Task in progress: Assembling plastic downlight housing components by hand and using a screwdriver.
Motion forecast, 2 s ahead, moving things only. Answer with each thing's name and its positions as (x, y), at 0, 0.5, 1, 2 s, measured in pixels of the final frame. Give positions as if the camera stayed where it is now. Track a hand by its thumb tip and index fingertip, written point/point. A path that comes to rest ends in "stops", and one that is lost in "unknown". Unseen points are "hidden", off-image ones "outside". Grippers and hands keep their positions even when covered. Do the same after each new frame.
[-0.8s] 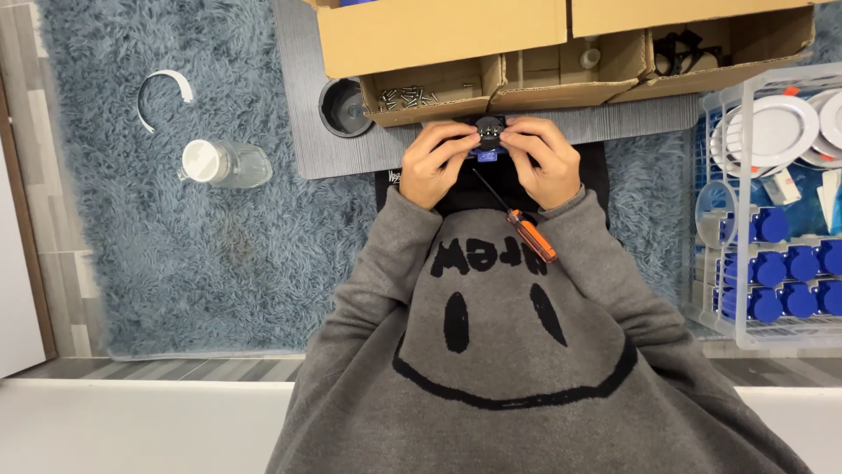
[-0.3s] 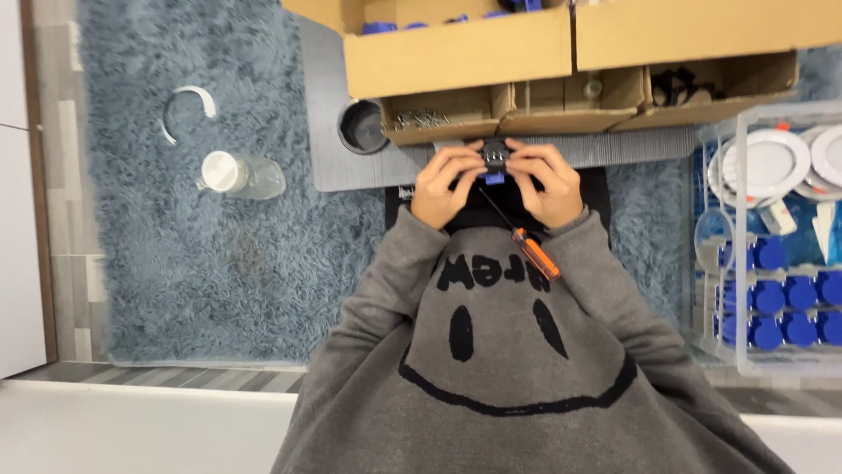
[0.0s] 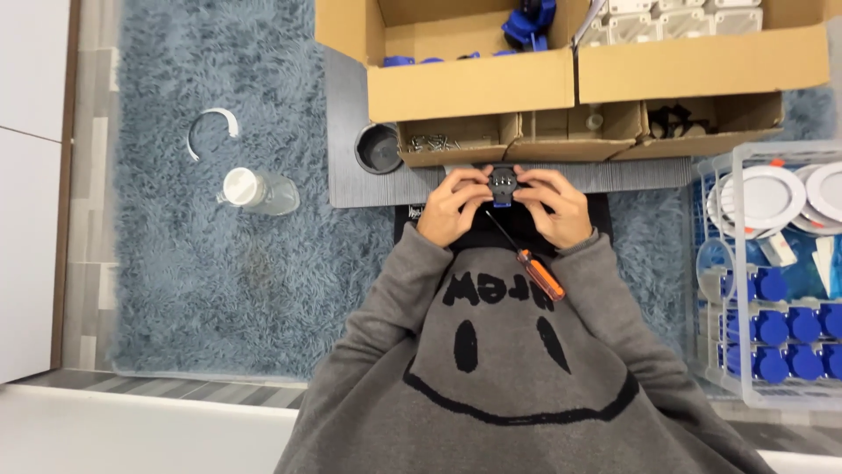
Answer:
black and blue plastic socket housing: (503, 184) (500, 184) (508, 197) (514, 207)
left hand: (487, 192)/(491, 194) (504, 207)/(484, 187) (513, 215)/(491, 181) (517, 222)/(499, 190)
right hand: (519, 190)/(512, 192) (517, 195)/(515, 194) (528, 186)/(523, 177) (528, 191)/(529, 186)

